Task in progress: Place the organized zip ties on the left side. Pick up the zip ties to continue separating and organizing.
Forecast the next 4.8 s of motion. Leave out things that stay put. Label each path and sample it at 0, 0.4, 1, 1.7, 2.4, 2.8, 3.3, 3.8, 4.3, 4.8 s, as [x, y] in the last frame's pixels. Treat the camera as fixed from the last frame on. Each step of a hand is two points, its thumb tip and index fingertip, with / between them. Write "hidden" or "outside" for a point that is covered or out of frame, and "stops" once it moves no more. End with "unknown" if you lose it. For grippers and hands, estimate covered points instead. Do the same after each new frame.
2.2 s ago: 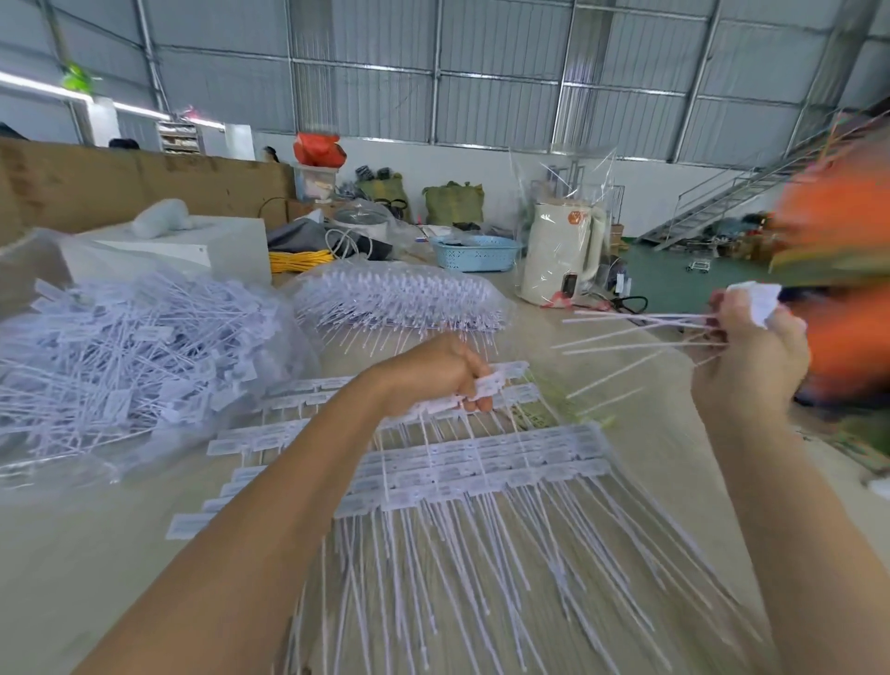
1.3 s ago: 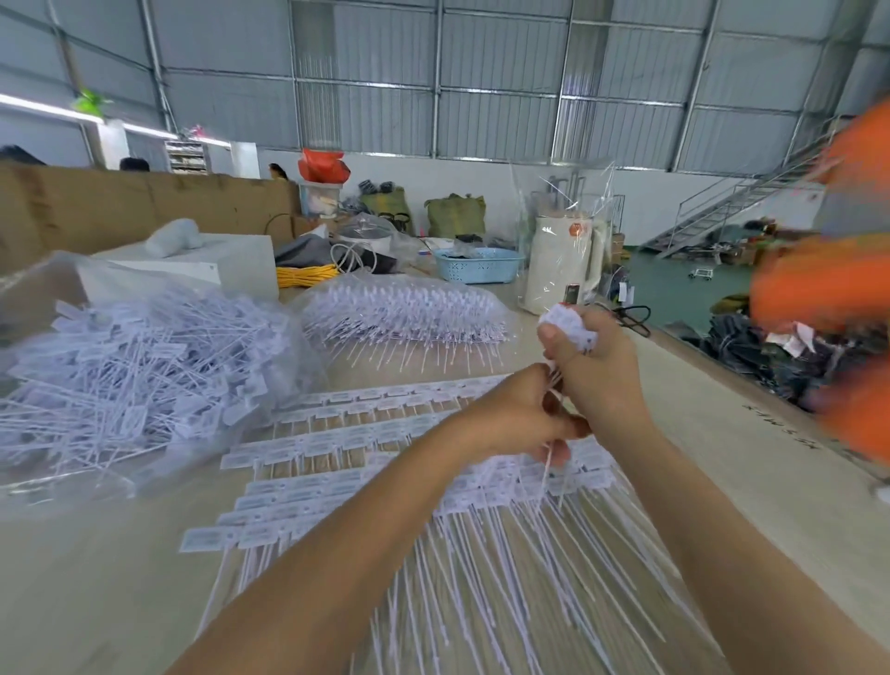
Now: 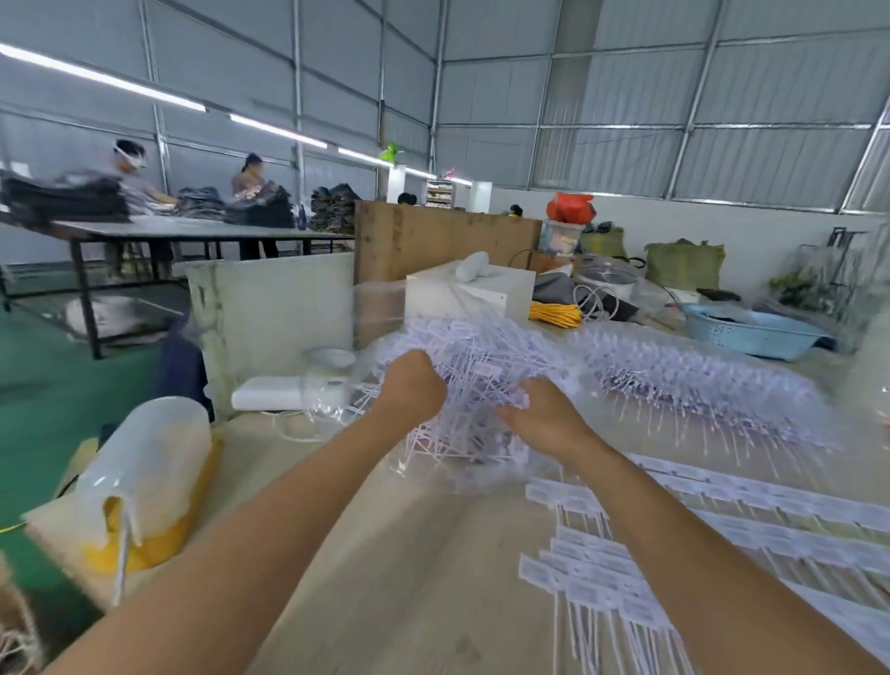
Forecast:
short strip of white zip ties: hidden hidden hidden outside outside [875, 573] outside [881, 579] [884, 568] [837, 572]
left hand: [420, 372]/[422, 382] [432, 389]/[423, 371] [801, 589]/[752, 576] outside outside outside outside outside/[883, 591] outside [869, 567]/[877, 589]
right hand: [499, 401]/[506, 386] [531, 416]/[539, 370] [861, 563]/[842, 559] outside outside outside outside outside outside outside

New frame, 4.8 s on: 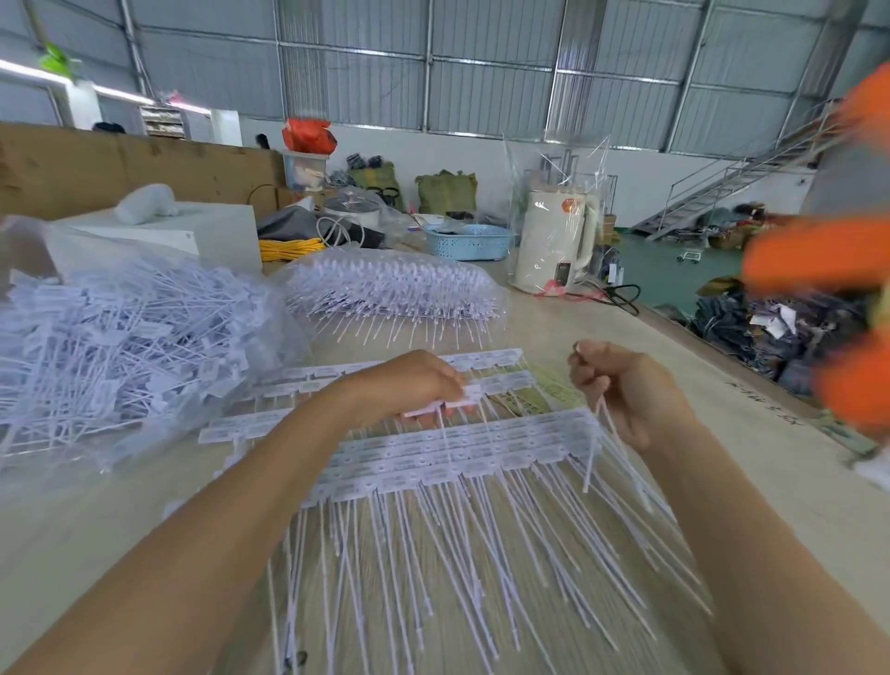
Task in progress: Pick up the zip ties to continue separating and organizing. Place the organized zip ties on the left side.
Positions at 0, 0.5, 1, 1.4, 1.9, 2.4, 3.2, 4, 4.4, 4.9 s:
short strip of white zip ties: [445, 404] [474, 393] [475, 392] [469, 385] [471, 378] [460, 384] hidden hidden hidden hidden
bunch of white zip ties: [599, 411] [525, 396] [517, 401] [516, 394] [516, 388] [524, 394] [502, 382] [562, 342] [419, 321] hidden
left hand: [460, 392]/[468, 406] [470, 403]/[473, 396] [483, 376]/[476, 395] [476, 379]/[471, 384] [482, 369]/[472, 374] [472, 375]/[462, 381] [500, 383]/[504, 364] [552, 385]/[564, 397] [389, 361]/[393, 391] outside
right hand: [579, 359]/[578, 354] [495, 384]/[498, 391] [489, 389]/[489, 400] [500, 381]/[494, 383] [499, 376]/[499, 388] [525, 390]/[523, 397] [498, 361]/[494, 365] [552, 308]/[559, 288] [413, 302]/[410, 306] [127, 359]/[137, 339]

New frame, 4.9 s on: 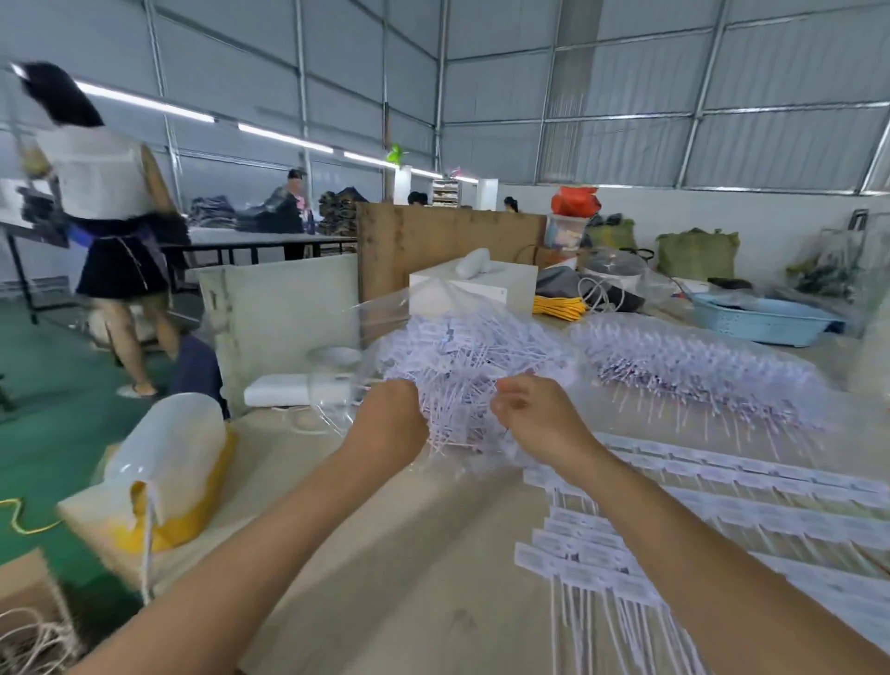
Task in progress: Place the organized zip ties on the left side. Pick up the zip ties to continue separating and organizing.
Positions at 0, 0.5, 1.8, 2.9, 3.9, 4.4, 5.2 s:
long strip of white zip ties: [667, 598] [667, 598] [667, 598] [667, 598] [667, 598] [667, 598] [732, 591]
left hand: [403, 407]/[407, 410] [426, 368]/[421, 357] [711, 588]/[729, 569] [770, 547]/[739, 536] [782, 555]/[743, 542] [887, 670]/[820, 577] [826, 644]/[814, 607]
right hand: [493, 395]/[493, 379] [525, 410]/[533, 376] outside outside outside outside outside

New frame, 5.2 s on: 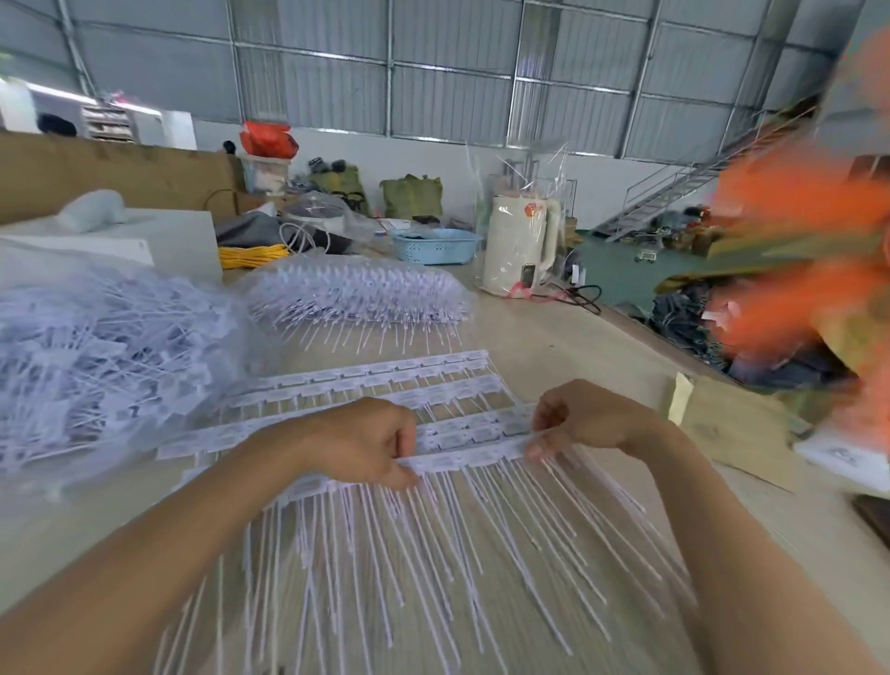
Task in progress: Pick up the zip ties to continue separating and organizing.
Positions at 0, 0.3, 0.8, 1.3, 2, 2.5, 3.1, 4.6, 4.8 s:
long strip of white zip ties: [396, 468] [391, 429] [355, 447] [328, 457] [339, 445] [311, 453] [301, 455] [317, 446] [311, 451]
bunch of white zip ties: hidden hidden hidden hidden hidden hidden [583, 383] [513, 405] [509, 402]
left hand: [420, 480]/[407, 458] [432, 430]/[418, 391] [309, 471]/[324, 449] [499, 417]/[484, 424] [495, 421]/[494, 409] [488, 395]/[474, 424] [488, 390]/[485, 426] [478, 395]/[468, 417] [471, 398]/[461, 412]
right hand: [523, 456]/[539, 440] [546, 394]/[556, 396] [522, 417]/[530, 425] [510, 412]/[510, 414] [511, 378]/[508, 399] [494, 398]/[500, 408] [558, 360]/[558, 363] [486, 400]/[490, 407] [484, 396]/[487, 406]

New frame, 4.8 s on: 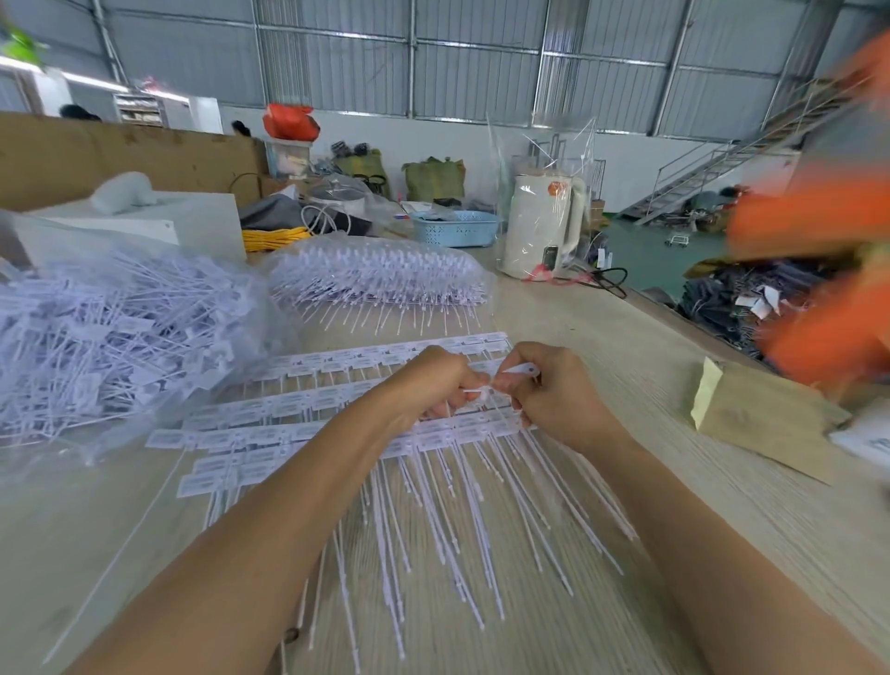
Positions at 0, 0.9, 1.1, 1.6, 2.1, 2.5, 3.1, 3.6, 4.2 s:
long strip of white zip ties: [327, 426] [333, 414] [329, 421] [346, 357] [348, 404] [349, 402] [338, 401] [342, 403] [354, 393]
bunch of white zip ties: [526, 383] [526, 393] [526, 392] [544, 388] [536, 396] [621, 390] [533, 402] [534, 397] [584, 392]
left hand: [487, 379]/[477, 392] [491, 397]/[483, 372] [479, 390]/[465, 409] [499, 344]/[473, 359] [500, 368]/[478, 394] [480, 371]/[491, 385] [491, 402]/[492, 363] [489, 368]/[468, 390] [457, 368]/[477, 380]
right hand: [500, 377]/[503, 386] [486, 369]/[493, 376] [485, 375]/[484, 375] [508, 364]/[508, 362] [507, 383]/[506, 388] [586, 345]/[586, 336] [490, 384]/[493, 385] [493, 373]/[486, 371] [563, 339]/[554, 326]

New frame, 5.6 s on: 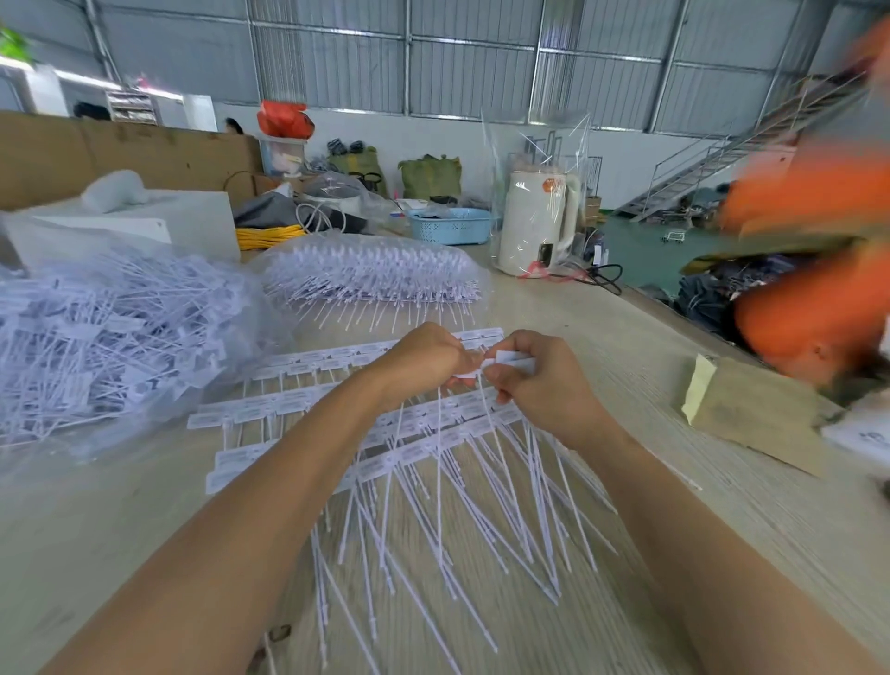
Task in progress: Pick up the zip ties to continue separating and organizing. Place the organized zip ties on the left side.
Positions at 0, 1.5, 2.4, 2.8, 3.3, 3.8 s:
long strip of white zip ties: [334, 395] [296, 400] stops
bunch of white zip ties: [517, 381] [444, 339] hidden hidden hidden hidden
right hand: [488, 366]/[489, 362] [442, 303]/[437, 310] [227, 314]/[256, 265] [234, 338]/[247, 295] [448, 391]/[442, 384] [490, 419]/[480, 407]

